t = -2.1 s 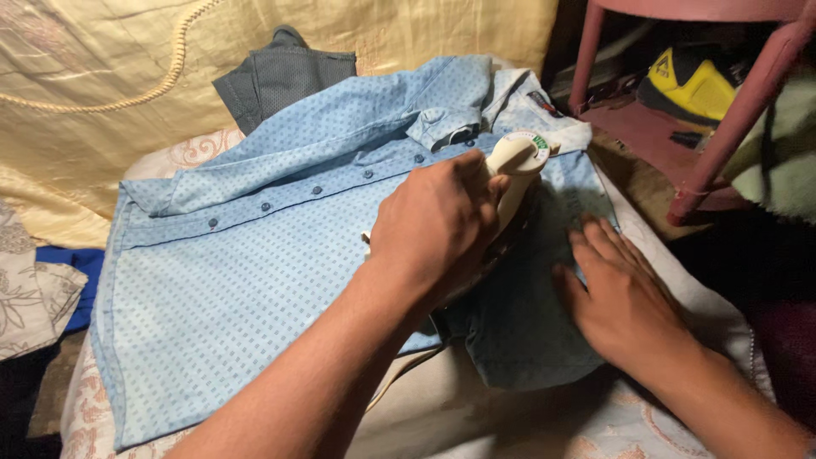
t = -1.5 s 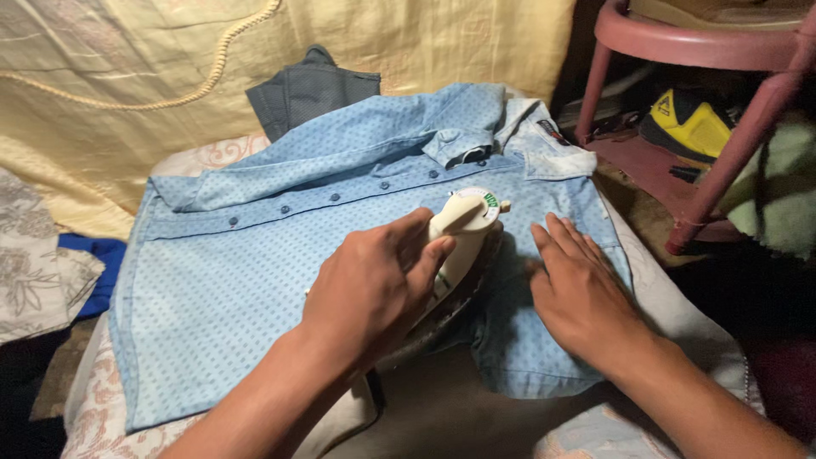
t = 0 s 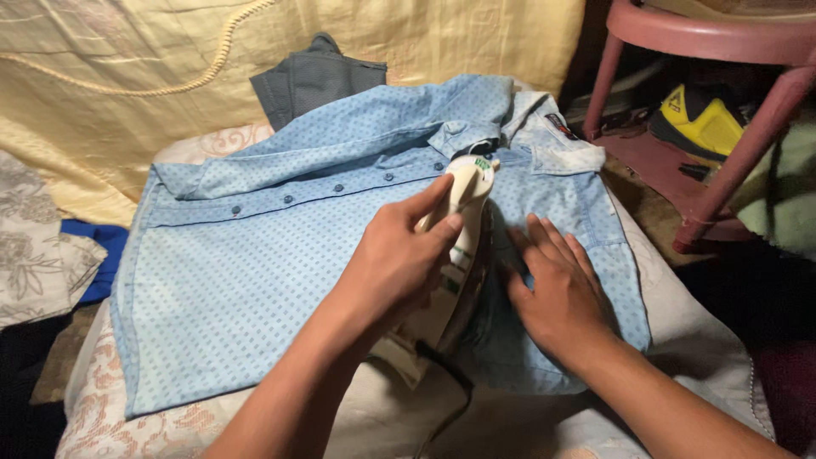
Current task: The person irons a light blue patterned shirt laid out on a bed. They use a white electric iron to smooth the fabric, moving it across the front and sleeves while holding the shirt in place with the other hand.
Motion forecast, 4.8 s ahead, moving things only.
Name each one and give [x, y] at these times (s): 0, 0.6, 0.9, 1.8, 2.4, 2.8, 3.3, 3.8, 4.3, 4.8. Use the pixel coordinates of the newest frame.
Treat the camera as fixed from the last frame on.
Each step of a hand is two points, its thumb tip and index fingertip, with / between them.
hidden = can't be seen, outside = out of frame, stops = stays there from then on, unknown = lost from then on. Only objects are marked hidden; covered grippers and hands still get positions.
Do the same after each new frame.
white electric iron: [446, 261] [425, 293] [445, 259] [426, 292] [483, 238] [491, 219] [463, 261] [503, 233] [513, 217] [488, 248]
left hand: [459, 220]/[451, 174] [429, 264]/[428, 210] [447, 216]/[438, 177] [437, 259]/[440, 210] [504, 192]/[509, 161] [521, 171]/[521, 141] [487, 227]/[508, 197] [530, 189]/[540, 161] [544, 166]/[548, 139] [518, 211]/[542, 183]
right hand: [509, 271]/[516, 226] [511, 267]/[515, 223] [511, 268]/[516, 225] [521, 269]/[560, 223] [532, 272]/[566, 225] [534, 274]/[568, 222] [555, 279]/[578, 219] [557, 272]/[583, 219] [556, 265]/[583, 218] [563, 281]/[600, 219]

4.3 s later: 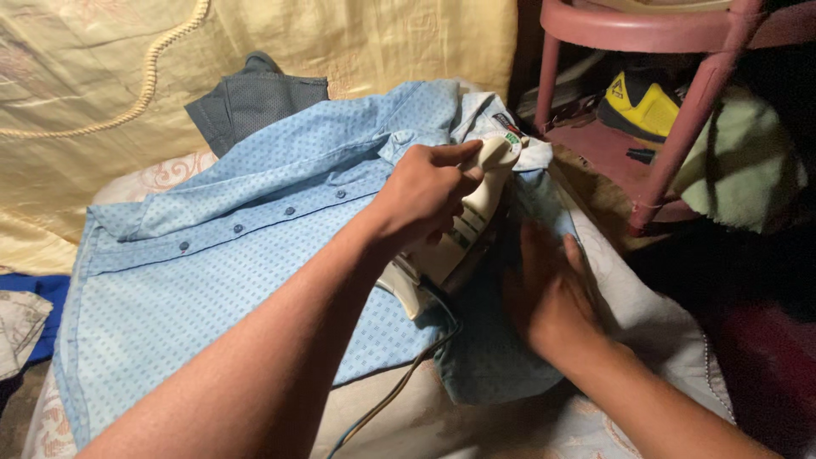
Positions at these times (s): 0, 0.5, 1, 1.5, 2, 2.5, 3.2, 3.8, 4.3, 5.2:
white electric iron: [455, 227] [426, 265] [458, 240] [471, 226] [391, 284] [419, 243] [412, 247] [357, 320] [380, 265] [320, 345]
left hand: [477, 173]/[483, 144] [449, 225]/[475, 192] [483, 187]/[498, 163] [484, 175]/[483, 150] [397, 241]/[398, 198] [430, 192]/[437, 159] [424, 191]/[421, 159] [351, 282]/[357, 236] [378, 216]/[372, 177] [314, 294]/[315, 238]
right hand: [507, 269]/[529, 219] [517, 284]/[546, 218] [523, 279]/[546, 213] [520, 276]/[546, 222] [500, 271]/[510, 233] [488, 268]/[490, 229] [481, 268]/[488, 228] [479, 266]/[487, 229] [475, 266]/[486, 231] [427, 276]/[436, 225]

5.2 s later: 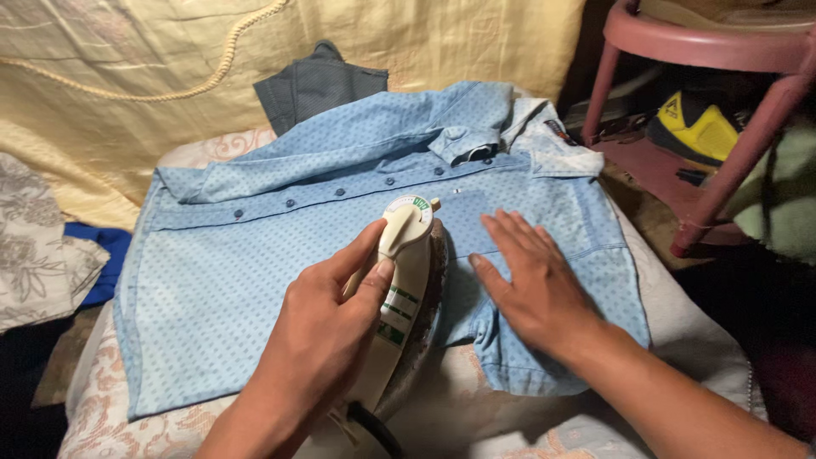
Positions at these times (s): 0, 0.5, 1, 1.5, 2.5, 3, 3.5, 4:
white electric iron: [390, 306] [403, 257] [407, 221] [395, 266] [391, 229] [346, 297] [345, 258] [344, 225]
left hand: [394, 257]/[392, 210] [397, 200]/[391, 168] [399, 165]/[392, 143] [387, 211]/[376, 177] [385, 171]/[380, 142] [341, 246]/[340, 202] [331, 206]/[331, 175] [333, 166]/[331, 145]
right hand: [479, 264]/[489, 217] [466, 274]/[472, 234] stops

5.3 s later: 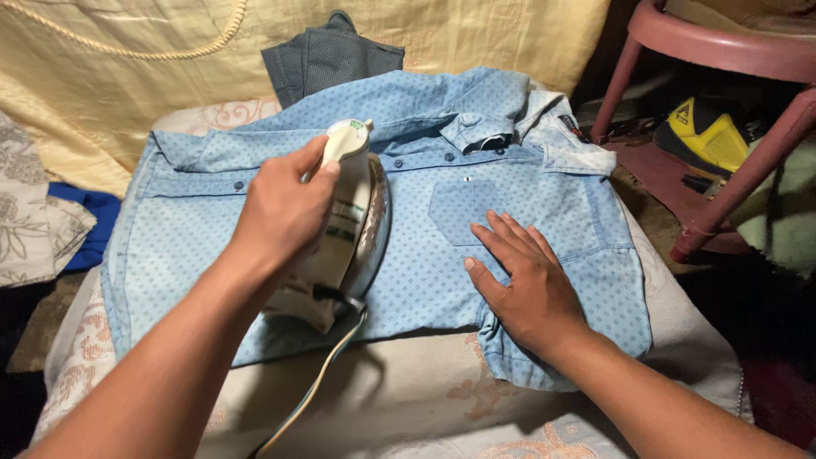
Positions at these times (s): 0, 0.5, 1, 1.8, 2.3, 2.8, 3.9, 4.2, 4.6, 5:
white electric iron: [334, 227] [288, 279] [294, 213] [289, 282] [289, 256] [293, 243] [298, 252] [301, 211] [294, 233] [255, 279]
left hand: [334, 162]/[334, 133] [274, 222]/[268, 184] [281, 153]/[293, 140] [271, 233]/[264, 193] [274, 201]/[274, 167] [284, 179]/[277, 148] [285, 194]/[286, 156] [294, 153]/[284, 122] [286, 175]/[278, 138] [244, 221]/[244, 180]
right hand: [470, 263]/[476, 226] [470, 262]/[475, 225] [470, 261]/[475, 225] [470, 264]/[477, 227] [470, 263]/[477, 228] [472, 265]/[478, 228] [399, 281]/[404, 238] [404, 278]/[404, 240] stops

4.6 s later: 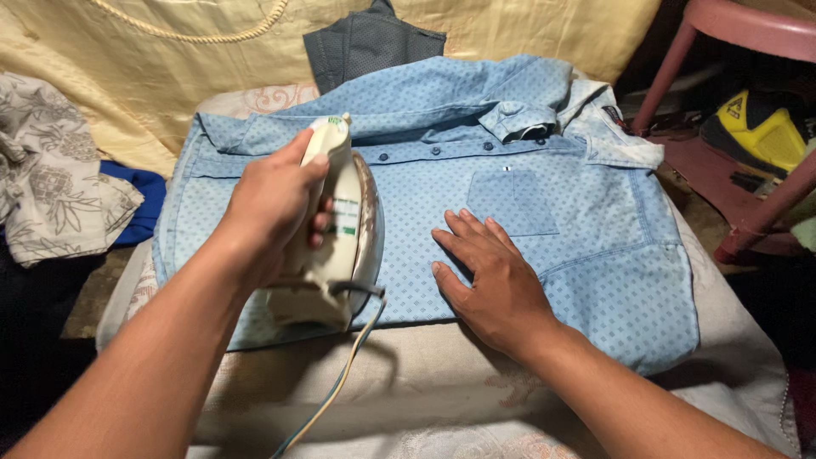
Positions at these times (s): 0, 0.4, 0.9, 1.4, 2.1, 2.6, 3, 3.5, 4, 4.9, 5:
white electric iron: [329, 219] [291, 264] [283, 212] [282, 230] [285, 200] [281, 243] [271, 278] [273, 218] [247, 253] [228, 210] [226, 214]
left hand: [325, 161]/[317, 125] [284, 205]/[283, 165] [271, 154]/[260, 125] [268, 173]/[260, 143] [273, 140]/[262, 114] [265, 190]/[260, 155] [251, 226]/[253, 189] [261, 162]/[256, 131] [231, 193]/[232, 160] [215, 152]/[202, 123] [211, 156]/[200, 128]

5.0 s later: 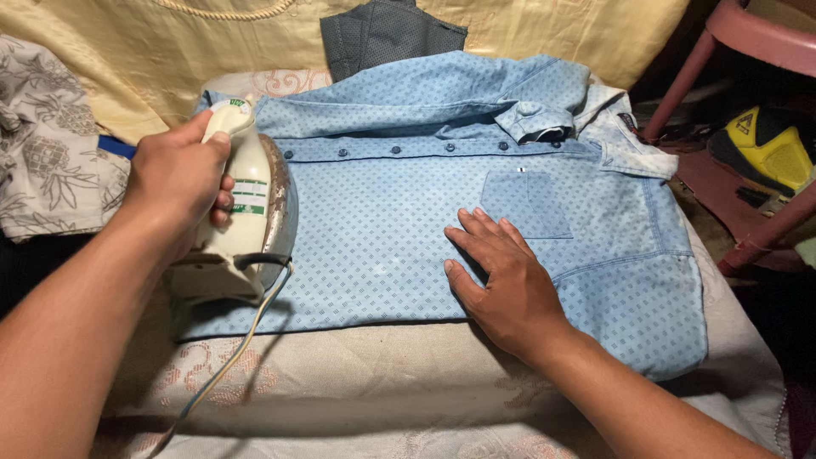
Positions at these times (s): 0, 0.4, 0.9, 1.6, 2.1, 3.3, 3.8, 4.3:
white electric iron: [236, 200] [222, 229] [234, 185] [200, 243] [183, 191] [129, 267] [203, 249] [417, 232]
left hand: [225, 139]/[214, 109] [210, 170]/[208, 136] [226, 124]/[213, 94] [187, 178]/[179, 141] [165, 139]/[144, 113] [115, 207]/[88, 171] [214, 207]/[196, 237] [418, 220]/[397, 209]
right hand: [449, 266]/[450, 230] [449, 266]/[448, 230] [448, 266]/[448, 229] [448, 266]/[447, 230] [445, 266]/[444, 230] [449, 299]/[460, 243] [539, 276]/[549, 236] [636, 268]/[686, 239]

